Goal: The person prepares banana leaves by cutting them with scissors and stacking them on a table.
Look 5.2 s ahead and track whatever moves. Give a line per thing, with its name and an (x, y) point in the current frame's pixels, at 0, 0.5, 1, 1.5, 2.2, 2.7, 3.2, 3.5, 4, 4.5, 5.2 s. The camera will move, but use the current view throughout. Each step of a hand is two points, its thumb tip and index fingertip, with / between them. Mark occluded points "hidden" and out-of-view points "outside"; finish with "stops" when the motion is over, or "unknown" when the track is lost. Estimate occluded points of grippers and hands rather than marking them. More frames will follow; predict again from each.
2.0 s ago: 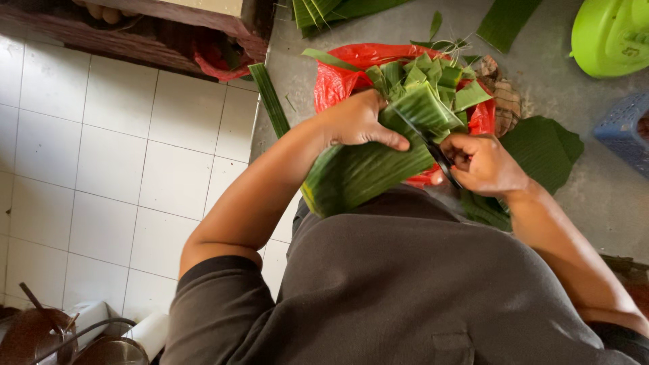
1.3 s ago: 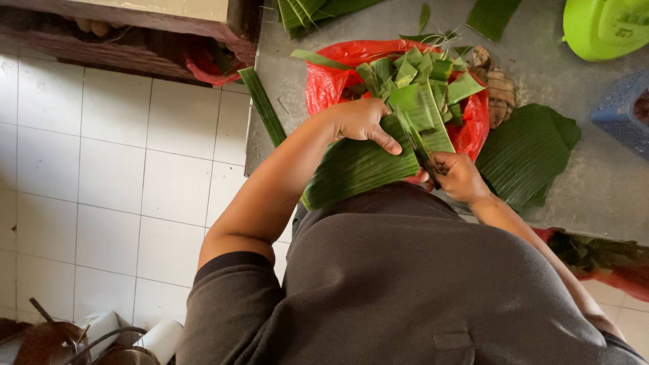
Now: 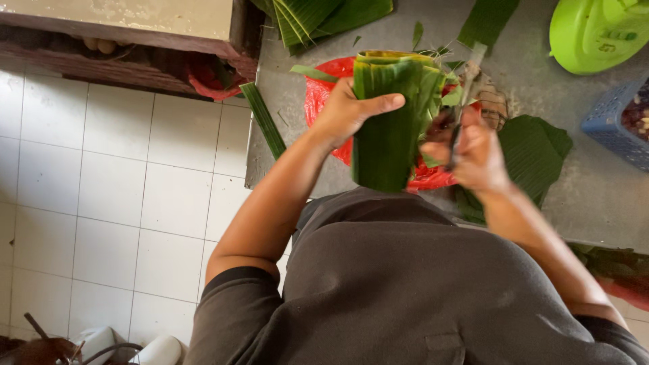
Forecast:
black-handled scissors: (460, 109) (451, 142) (437, 145) (426, 155) (448, 133) (428, 140) (426, 147) (458, 104) (488, 116) (434, 120) (454, 98)
bunch of banana leaves: (391, 120) (364, 138) (360, 151) (362, 166) (361, 140) (374, 133) (373, 138) (398, 121) (406, 121) (387, 124) (400, 111)
left hand: (398, 101)/(398, 93) (388, 130)/(375, 101) (391, 141)/(396, 109) (395, 159)/(406, 121) (389, 129)/(380, 108) (398, 108)/(388, 96) (403, 121)/(390, 110) (406, 178)/(431, 161) (341, 75)/(385, 70) (353, 84)/(385, 80) (382, 98)/(387, 86)
right hand: (426, 150)/(436, 127) (453, 178)/(467, 148) (432, 174)/(454, 159) (422, 178)/(434, 156) (433, 167)/(435, 157) (424, 164)/(439, 160) (424, 162)/(429, 167) (454, 118)/(427, 124) (429, 135)/(452, 109) (406, 141)/(424, 108) (428, 126)/(449, 96)

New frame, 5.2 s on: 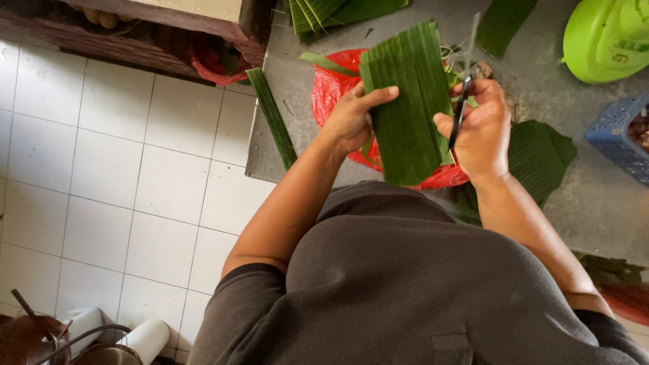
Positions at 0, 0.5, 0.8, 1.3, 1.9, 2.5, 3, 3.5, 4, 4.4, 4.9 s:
black-handled scissors: (463, 93) (512, 103) (512, 95) (449, 132) (421, 134) (436, 132) (454, 117) (464, 136) (628, 172) (486, 189) (559, 178)
bunch of banana leaves: (408, 104) (395, 83) (398, 90) (386, 113) (372, 132) (369, 112) (372, 118) (384, 117) (540, 139) (516, 166) (516, 166)
left hand: (390, 90)/(395, 79) (362, 84)/(375, 57) (374, 76)/(378, 65) (392, 86)/(392, 80) (390, 109)/(385, 96) (332, 70)/(374, 66) (348, 75)/(397, 52) (353, 68)/(397, 42) (351, 84)/(386, 74) (340, 89)/(366, 76) (297, 16)/(283, 11)
right hand: (435, 121)/(458, 91) (518, 99)/(468, 90) (489, 115)/(463, 94) (441, 161)/(454, 136) (419, 149)/(425, 151) (426, 156)/(405, 136) (456, 137)/(414, 123) (428, 155)/(432, 135) (593, 157)/(599, 150) (497, 198)/(512, 190) (527, 185)/(537, 188)

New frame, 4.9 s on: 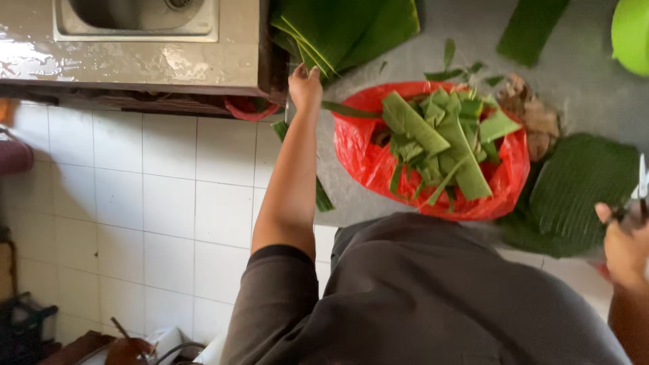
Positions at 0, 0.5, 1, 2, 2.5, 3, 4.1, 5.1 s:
black-handled scissors: (639, 198) (636, 234) (642, 226) stops
bunch of yellow-edged banana leaves: (345, 28) (358, 0) (335, 2) (428, 150) (434, 151) (436, 151) (425, 159) (460, 164)
left hand: (316, 63)/(303, 60) (331, 51)/(306, 61) (316, 45)/(312, 37) (398, 200)/(412, 186) (380, 156)/(368, 130) (399, 169)/(399, 134) (380, 158)/(388, 137) (396, 172)/(403, 154)
right hand: (593, 212)/(607, 214) (609, 211)/(621, 215) (624, 214)/(632, 217) (454, 178)/(456, 164) (443, 179)/(448, 156) (443, 182)/(446, 165) (462, 186)/(460, 149) (466, 174)/(482, 137)

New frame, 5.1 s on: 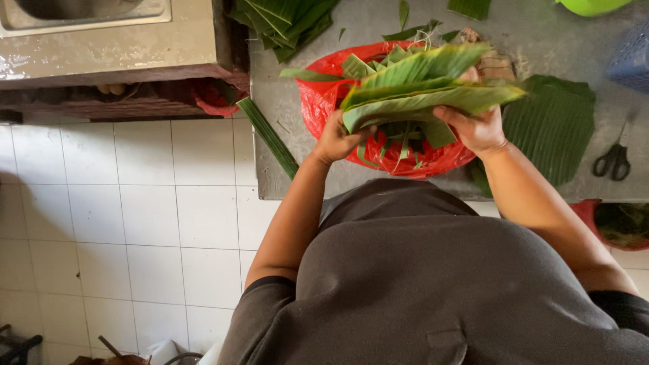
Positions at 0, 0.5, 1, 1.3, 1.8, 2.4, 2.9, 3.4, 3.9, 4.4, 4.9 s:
black-handled scissors: (616, 153) (616, 153) (616, 153) (616, 153) (616, 153) (616, 153) (611, 155) (624, 128) (438, 133) (434, 128) (431, 142)
bunch of yellow-edged banana leaves: (426, 91) (408, 57) (354, 51) (390, 90) (399, 53) (280, 48) (315, 85) (325, 108) (340, 135) (339, 150) (357, 171)
left hand: (373, 131)/(377, 112) (363, 95)/(366, 82) (358, 86)/(386, 70) (316, 63)/(369, 39) (356, 20)/outside (278, 68)/(273, 53) (295, 69)/(286, 53) (325, 79)/(328, 63) (355, 112)/(357, 92) (356, 124)/(357, 105) (379, 133)/(381, 127)
right hand: (438, 114)/(447, 73) (430, 100)/(444, 62) (381, 131)/(393, 78) (425, 83)/(414, 74) (502, 65)/(475, 42) (590, 93)/(604, 83) (589, 147)/(645, 144) outside/(608, 134) (459, 174)/(446, 135) (459, 154)/(455, 141) (448, 157)/(444, 154)

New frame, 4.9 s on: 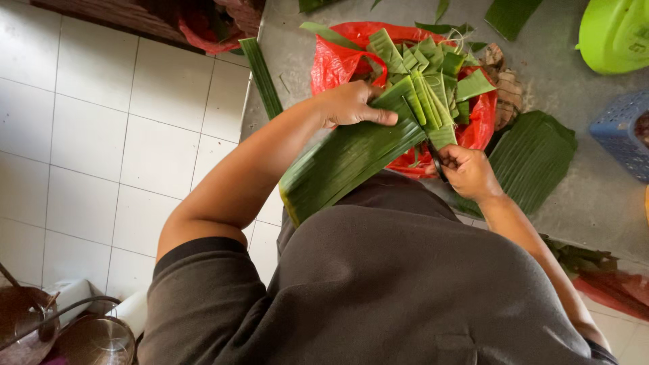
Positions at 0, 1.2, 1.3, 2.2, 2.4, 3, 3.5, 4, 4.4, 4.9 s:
black-handled scissors: (429, 145) (426, 160) (427, 141) (507, 101) (528, 103) (471, 132) (457, 132) (438, 139) (431, 147) (452, 126)
bunch of yellow-edged banana leaves: (357, 152) (351, 164) (356, 151) (442, 87) (416, 75) (400, 101) (397, 116) (383, 134) (376, 139) (409, 99)
left hand: (394, 120)/(392, 115) (394, 134)/(389, 127) (399, 121)/(389, 108) (444, 67)/(447, 44) (421, 62)/(423, 44) (415, 98)/(416, 69) (416, 110)/(420, 84) (414, 123)/(425, 97) (408, 131)/(421, 109) (433, 61)/(420, 46)
right hand: (438, 164)/(435, 160) (420, 164)/(420, 171) (433, 155)/(419, 165) (445, 130)/(472, 94) (509, 154)/(494, 116) (469, 169)/(481, 155) (460, 160)/(469, 151) (430, 162)/(442, 154) (424, 159)/(431, 163) (445, 150)/(448, 142)

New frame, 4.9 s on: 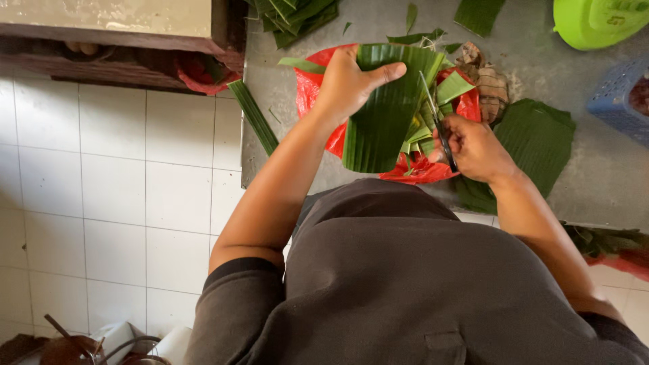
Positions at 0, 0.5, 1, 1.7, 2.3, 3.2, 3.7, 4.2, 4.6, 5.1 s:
black-handled scissors: (438, 124) (430, 122) (429, 123) (491, 73) (473, 97) (431, 125) (416, 127) (450, 127) (479, 117) outside
bunch of yellow-edged banana leaves: (387, 106) (382, 117) (381, 126) (417, 105) (401, 108) (378, 121) (370, 128) (378, 100) (406, 109) outside
left hand: (402, 67)/(389, 54) (405, 84)/(396, 75) (409, 94)/(402, 81) (431, 172)/(452, 166) (406, 77)/(405, 58) (401, 97)/(394, 71) (393, 106)/(382, 85) (328, 61)/(372, 62) (340, 68)/(383, 55) (305, 75)/(337, 54)
right hand: (437, 148)/(439, 139) (422, 154)/(440, 144) (425, 150)/(439, 146) (450, 112)/(451, 96) (438, 133)/(451, 110) (423, 150)/(442, 140) (408, 140)/(415, 145) (432, 155)/(407, 136) (439, 138)/(435, 118) (648, 164)/outside

